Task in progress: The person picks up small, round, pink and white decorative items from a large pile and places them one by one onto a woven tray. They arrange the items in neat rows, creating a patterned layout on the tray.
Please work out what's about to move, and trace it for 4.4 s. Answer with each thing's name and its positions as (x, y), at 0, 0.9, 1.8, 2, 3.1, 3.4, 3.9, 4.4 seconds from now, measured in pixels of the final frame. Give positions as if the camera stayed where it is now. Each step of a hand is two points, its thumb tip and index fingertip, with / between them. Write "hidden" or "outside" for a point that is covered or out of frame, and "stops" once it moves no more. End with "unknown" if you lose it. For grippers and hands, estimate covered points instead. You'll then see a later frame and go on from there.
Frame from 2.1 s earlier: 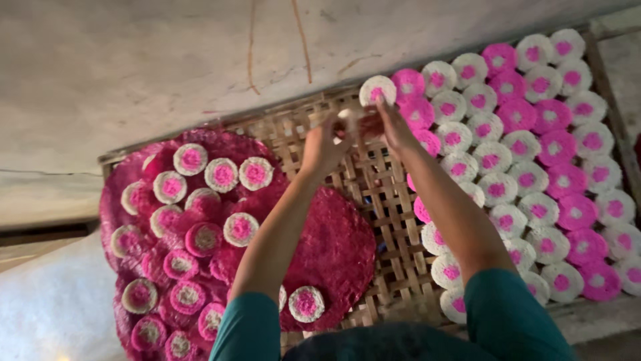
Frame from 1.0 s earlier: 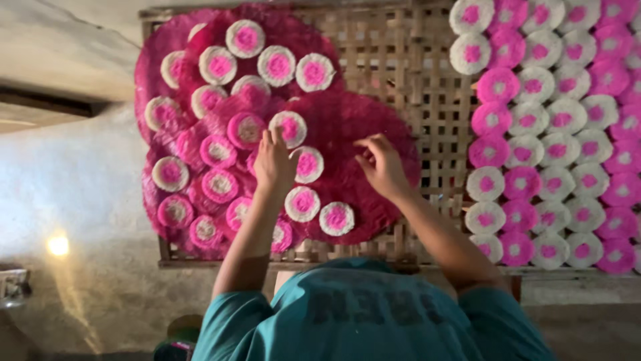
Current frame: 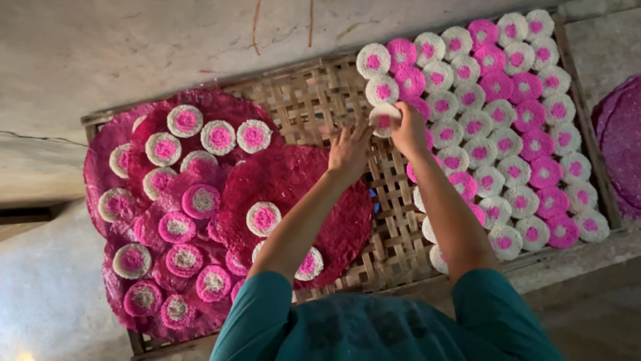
white disc with pink center: (385, 120) (381, 108) stops
white disc with pink center: (263, 219) (303, 210) (390, 137) stops
white disc with pink center: (307, 264) (307, 264) (314, 266) (355, 233) (403, 167) stops
white disc with pink center: (260, 253) (260, 253) (260, 253) (260, 253) (406, 200) (419, 184) (392, 178) (392, 178)
dark red round sheet: (295, 216) (295, 216) (295, 216) (295, 216) (295, 216) (348, 209) (345, 223) (546, 122)
left hand: (369, 155)/(370, 128) (307, 223)/(291, 211) (322, 250)/(314, 239) (332, 234)/(328, 223) (356, 265)/(352, 233) (344, 248)/(349, 233) (360, 262)/(357, 231) (395, 281)/(377, 263)
right hand: (391, 118)/(394, 108) (314, 205)/(311, 208) (358, 192)/(361, 191) (361, 219)/(353, 219) (404, 199)/(405, 189) (425, 185)/(430, 170) (378, 242)/(388, 221) (578, 134)/(585, 130)

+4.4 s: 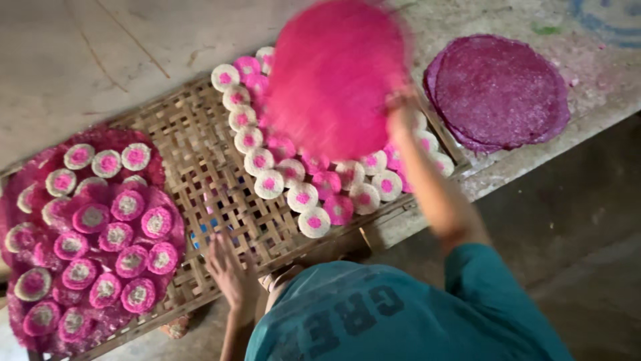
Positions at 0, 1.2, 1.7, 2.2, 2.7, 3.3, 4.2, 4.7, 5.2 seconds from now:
pink round sheet: (115, 246) (115, 246) (115, 246) (115, 246) (72, 207) (29, 179) stops
pink disc with white center: (157, 223) (109, 182) (208, 173) (112, 172) stops
pink disc with white center: (162, 258) (162, 258) (148, 223) (202, 220) (243, 195) (124, 203) stops
pink disc with white center: (127, 206) (127, 206) (127, 206) (127, 206) (127, 206) (127, 206) (151, 84) (135, 60) (125, 57)
pink disc with white center: (91, 217) (91, 217) (91, 217) (91, 217) (91, 217) (91, 217) (77, 161) (73, 132) (163, 93)
pink disc with white center: (116, 237) (116, 237) (116, 237) (116, 237) (116, 237) (116, 237) (116, 237) (116, 237) (92, 186)
left hand: (249, 249)/(222, 232) (162, 192)/(152, 182) (139, 223)/(130, 208) (180, 223)/(179, 208) (160, 197)/(146, 189) (122, 161)/(115, 151) (89, 167)/(85, 166) (99, 138)/(93, 131) (110, 190)/(97, 173)
right hand: (397, 92)/(400, 87) (191, 188)/(191, 183) (264, 173)/(270, 160) (223, 216)/(230, 209) (269, 194)/(277, 181) (160, 161)/(160, 153) (164, 85)/(168, 76) (158, 71)/(156, 58) (188, 94)/(190, 85)

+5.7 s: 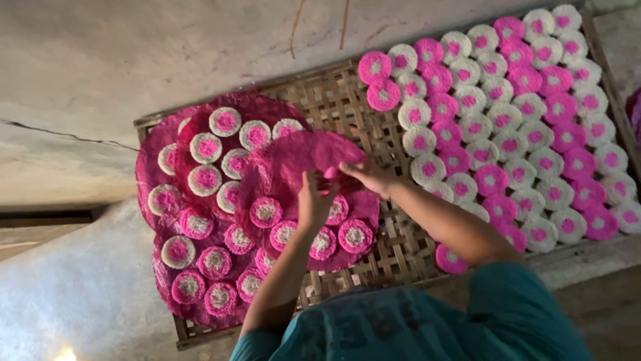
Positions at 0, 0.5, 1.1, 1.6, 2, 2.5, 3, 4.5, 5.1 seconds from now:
pink round sheet: (309, 199) (309, 199) (309, 199) (309, 199) (309, 199) (309, 199) (309, 199) (309, 199) (358, 193)
pink disc with white center: (332, 175) (381, 125) (405, 118) stops
pink disc with white center: (335, 209) (334, 208) (365, 169) (391, 142) (413, 132) stops
pink disc with white center: (355, 236) (355, 236) (355, 236) (360, 231) (387, 204) (407, 163) (428, 158) stops
pink disc with white center: (322, 243) (322, 243) (322, 243) (322, 243) (322, 243) (343, 236) (428, 192) (436, 184) (436, 184)
pink disc with white center: (265, 212) (265, 212) (265, 212) (265, 212) (265, 212) (265, 212) (313, 205) (531, 283) (531, 283)
pink disc with white center: (284, 236) (284, 236) (284, 236) (284, 236) (284, 236) (284, 236) (284, 236) (412, 249) (464, 247)
left hand: (332, 183)/(320, 175) (332, 208)/(318, 195) (358, 193)/(348, 182) (361, 225)/(346, 222) (369, 217)/(359, 205) (342, 226)/(332, 216) (299, 196)/(296, 170) (391, 248)/(383, 236) (378, 224)/(378, 213)
right hand: (345, 164)/(340, 168) (385, 121)/(388, 108) (365, 170)/(360, 164) (395, 143)/(403, 126) (388, 190)/(383, 189) (402, 167)/(412, 150) (414, 186)/(420, 174) (400, 249)/(398, 234) (449, 236)/(466, 222)

